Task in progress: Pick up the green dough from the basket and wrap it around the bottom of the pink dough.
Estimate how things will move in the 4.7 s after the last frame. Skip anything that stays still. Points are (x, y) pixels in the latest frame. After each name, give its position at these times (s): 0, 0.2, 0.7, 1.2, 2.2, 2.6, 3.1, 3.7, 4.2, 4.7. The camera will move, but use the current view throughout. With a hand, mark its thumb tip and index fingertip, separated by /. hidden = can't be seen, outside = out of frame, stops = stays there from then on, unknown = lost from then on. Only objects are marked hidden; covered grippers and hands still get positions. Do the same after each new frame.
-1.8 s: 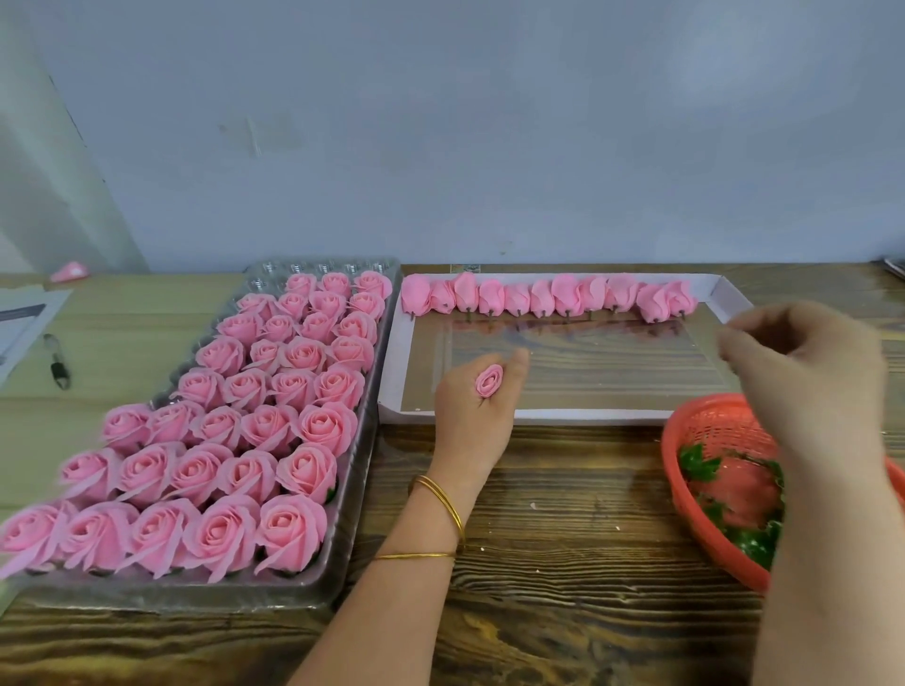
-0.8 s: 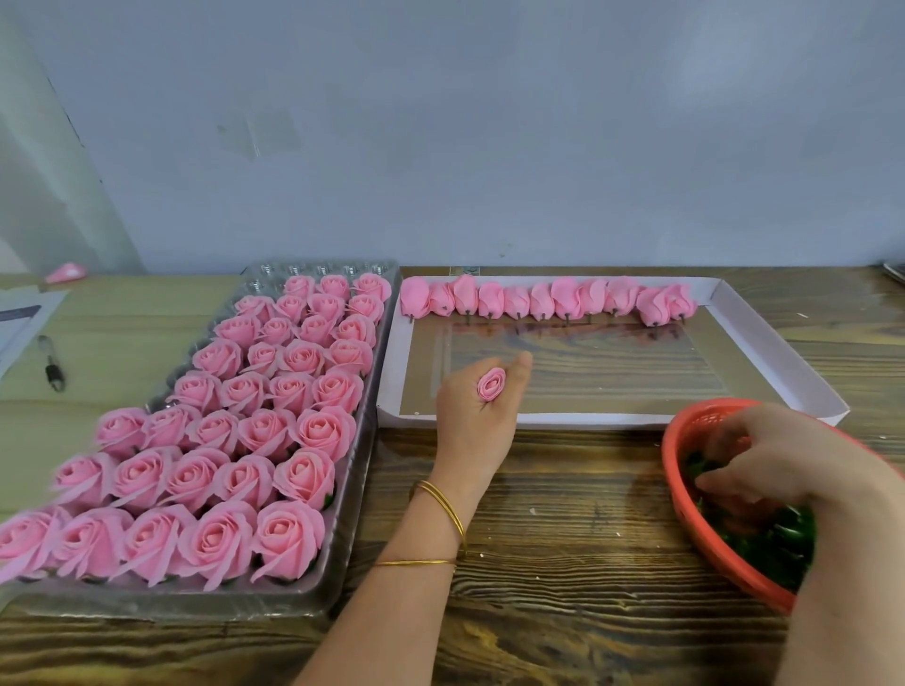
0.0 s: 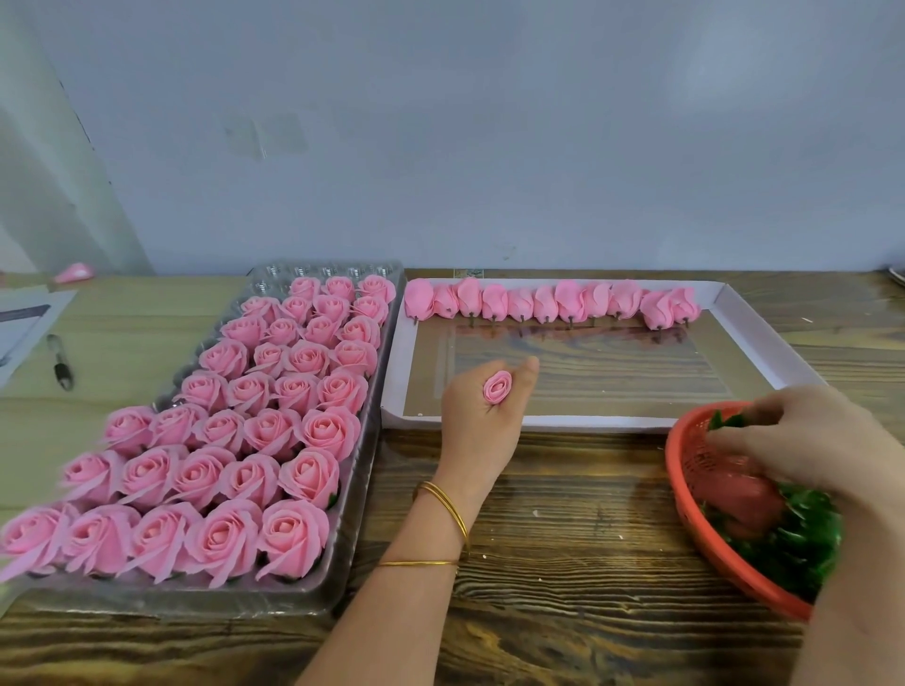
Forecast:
green calyx: (727, 421) (732, 377) (623, 344) (548, 368) (521, 372) (513, 381) (508, 385) stops
left hand: (528, 356)/(512, 411) (528, 358)/(510, 411) (529, 358)/(515, 408) (525, 356)/(527, 403) (467, 325)/(500, 374) (472, 325)/(500, 373) (468, 325)/(504, 368) (473, 328)/(508, 364) (474, 324)/(518, 359) (480, 324)/(522, 359)
right hand: (704, 439)/(724, 448) (703, 390)/(719, 389) (590, 357)/(586, 335) (553, 348)/(529, 344) (534, 366)/(514, 351) (523, 382)/(502, 360) (510, 396)/(493, 358) (499, 411)/(494, 372) (498, 411)/(498, 372) (498, 411)/(504, 377)

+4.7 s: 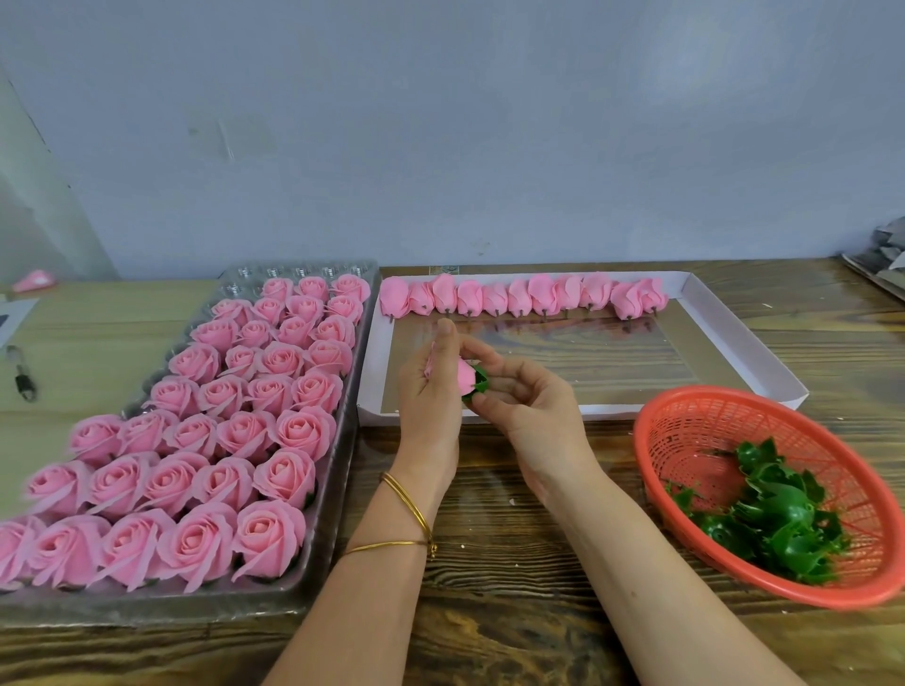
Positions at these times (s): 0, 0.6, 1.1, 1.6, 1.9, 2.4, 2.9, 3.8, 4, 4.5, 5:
right hand: (473, 404)/(477, 370) (472, 405)/(474, 370) (472, 399)/(477, 368) (468, 403)/(479, 373) (468, 404)/(481, 376) (463, 400)/(481, 368) (469, 402)/(478, 368) (484, 381)/(482, 371) (482, 385)/(481, 371) (478, 387)/(480, 372) (474, 393)/(483, 372)

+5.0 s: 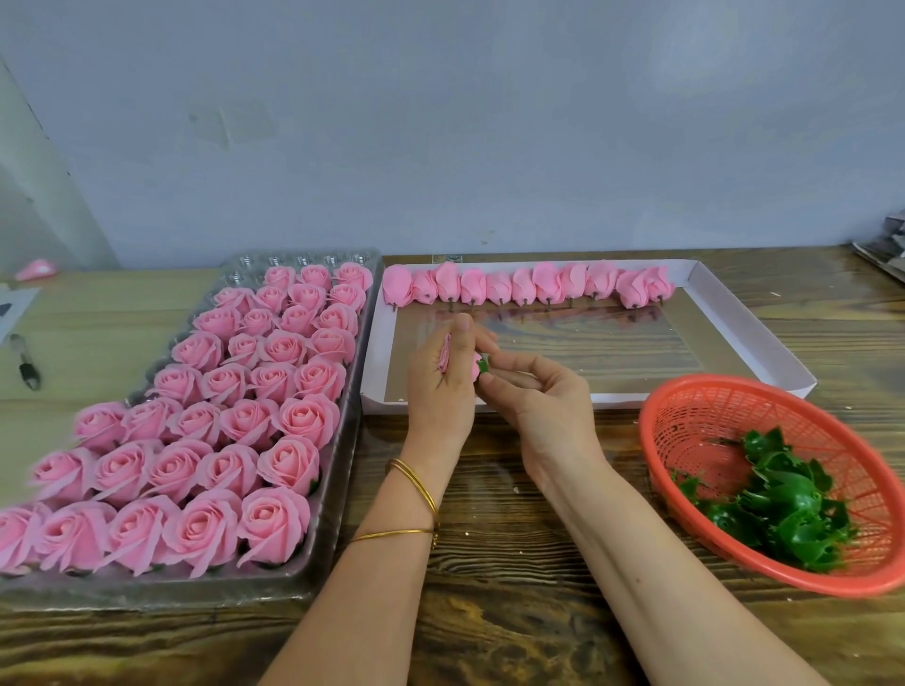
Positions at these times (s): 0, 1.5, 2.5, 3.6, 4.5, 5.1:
left hand: (461, 319)/(493, 353) (434, 307)/(479, 340) (441, 309)/(485, 341) (441, 308)/(487, 345) (446, 307)/(497, 327) (450, 306)/(497, 338)
right hand: (478, 381)/(487, 361) (483, 373)/(478, 363) (478, 380)/(480, 361) (474, 385)/(480, 360) (477, 382)/(472, 357) (477, 370)/(463, 363)

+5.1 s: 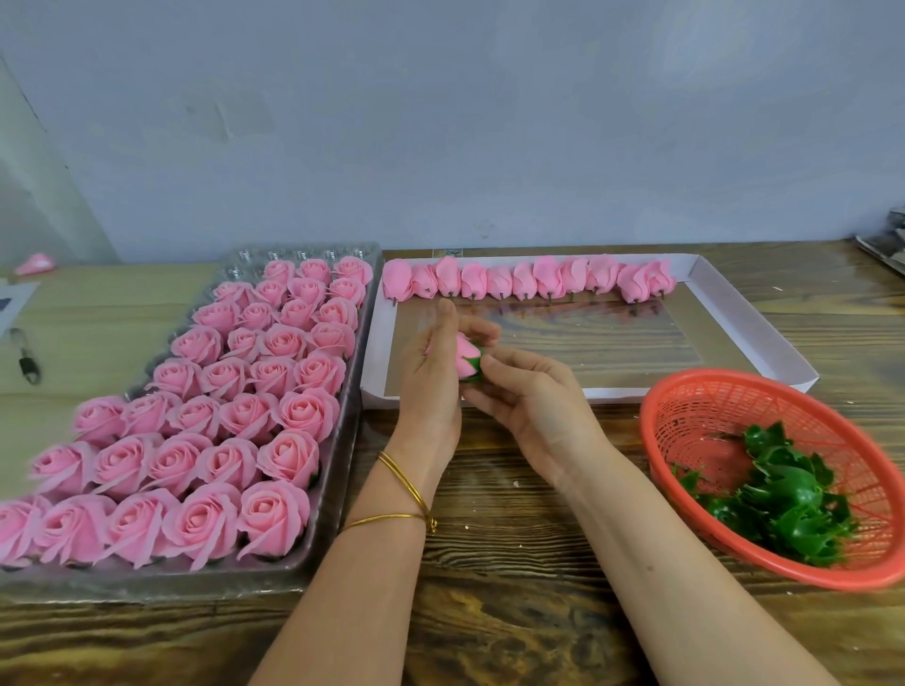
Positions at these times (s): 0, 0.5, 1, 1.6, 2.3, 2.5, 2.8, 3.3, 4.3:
pink rose bud: (465, 355) (465, 357) (461, 360) (465, 366) (464, 337) (458, 342) (458, 344) (475, 352) (488, 358)
green calyx: (475, 368) (474, 367) (471, 370) (465, 390) (480, 358) hidden hidden hidden hidden
left hand: (450, 299)/(497, 332) (457, 301)/(502, 316) (458, 304)/(504, 328) (485, 313)/(515, 345) (530, 360)/(516, 349) (521, 351)/(514, 358) (509, 334)/(515, 343) (508, 334)/(504, 364) (505, 349)/(510, 379)
right hand: (476, 364)/(463, 356) (472, 374)/(470, 354) (467, 379)/(461, 359) (463, 388)/(456, 370) (471, 374)/(505, 340) (466, 387)/(498, 338) (465, 386)/(493, 339) (503, 336)/(497, 318) (458, 358)/(478, 319)

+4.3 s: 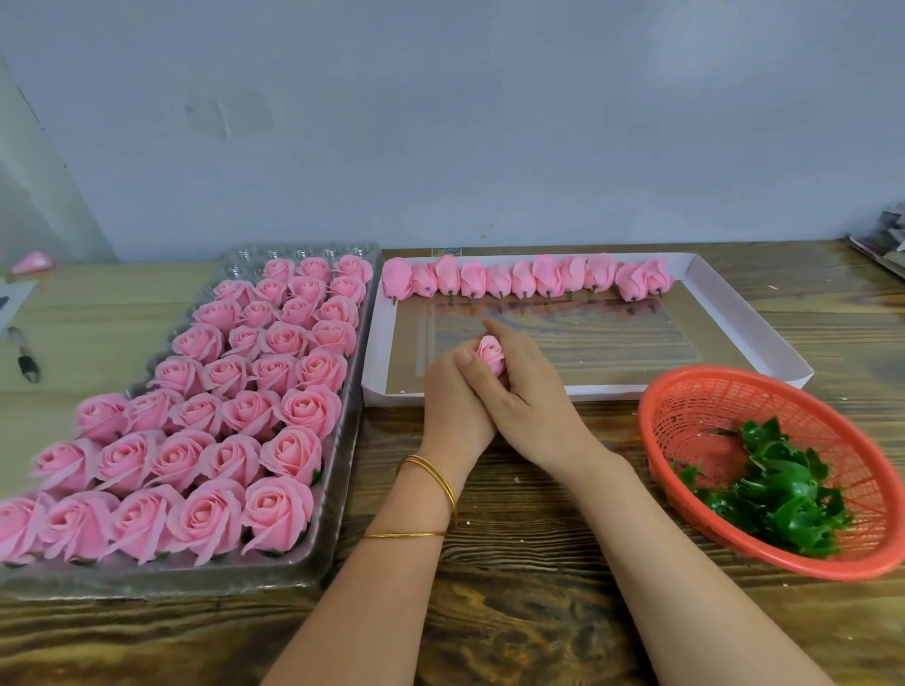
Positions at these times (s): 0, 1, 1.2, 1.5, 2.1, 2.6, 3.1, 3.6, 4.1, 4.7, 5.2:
left hand: (505, 347)/(511, 376) (544, 378)/(548, 353) (543, 387)/(544, 361) (542, 383)/(543, 350) (532, 377)/(524, 364) (506, 346)/(515, 353) (503, 352)/(507, 364) (495, 345)/(502, 363) (498, 353)/(508, 368) (494, 352)/(501, 367) (485, 351)/(489, 362)
right hand: (460, 355)/(478, 317) (465, 330)/(447, 351) (455, 355)/(444, 350) (453, 375)/(444, 352) (471, 326)/(451, 335) (446, 347)/(442, 343) (449, 355)/(448, 314) (443, 356)/(438, 326) (453, 343)/(434, 338) (480, 334)/(471, 345) (455, 346)/(440, 333)

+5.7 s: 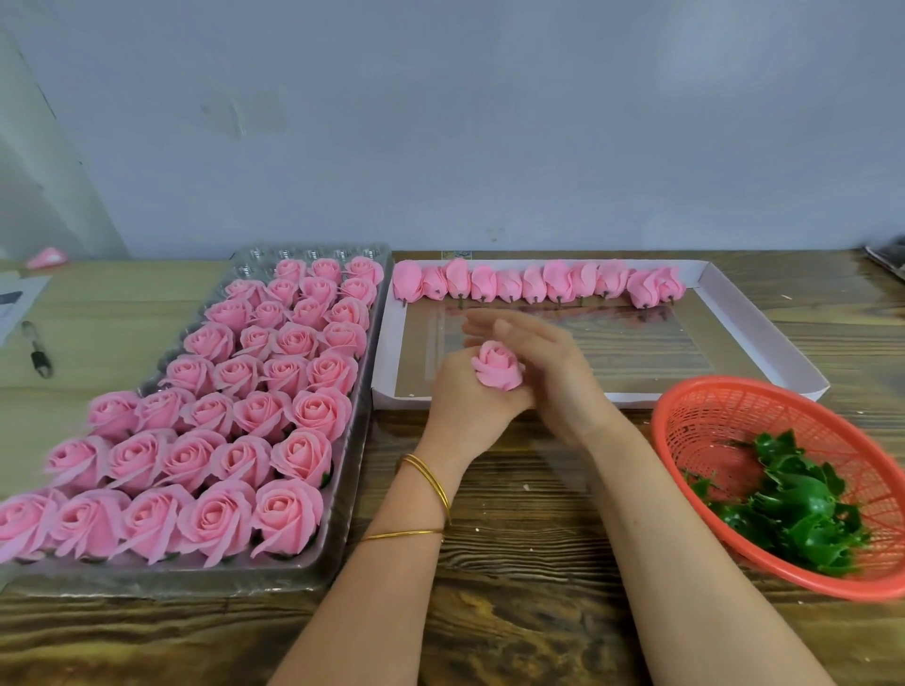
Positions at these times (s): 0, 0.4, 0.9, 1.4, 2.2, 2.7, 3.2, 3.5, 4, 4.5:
pink rose bud: (496, 365) (505, 373) (502, 372) (512, 379) (521, 396) (509, 382) (497, 373) (500, 365) (492, 365) (484, 362)
left hand: (531, 380)/(532, 370) (546, 411)/(550, 381) (535, 416)/(530, 392) (549, 421)/(541, 406) (548, 437)/(550, 419) (542, 426)/(535, 398) (535, 415)/(535, 392) (538, 404)/(536, 384) (538, 391)/(533, 380) (532, 399)/(531, 373)
right hand: (493, 333)/(467, 319) (500, 310)/(465, 358) (508, 298)/(439, 347) (495, 335)/(462, 340) (480, 357)/(462, 366) (496, 308)/(470, 354) (457, 356)/(444, 358) (454, 362)/(439, 356) (454, 372)/(439, 349) (515, 302)/(472, 330)

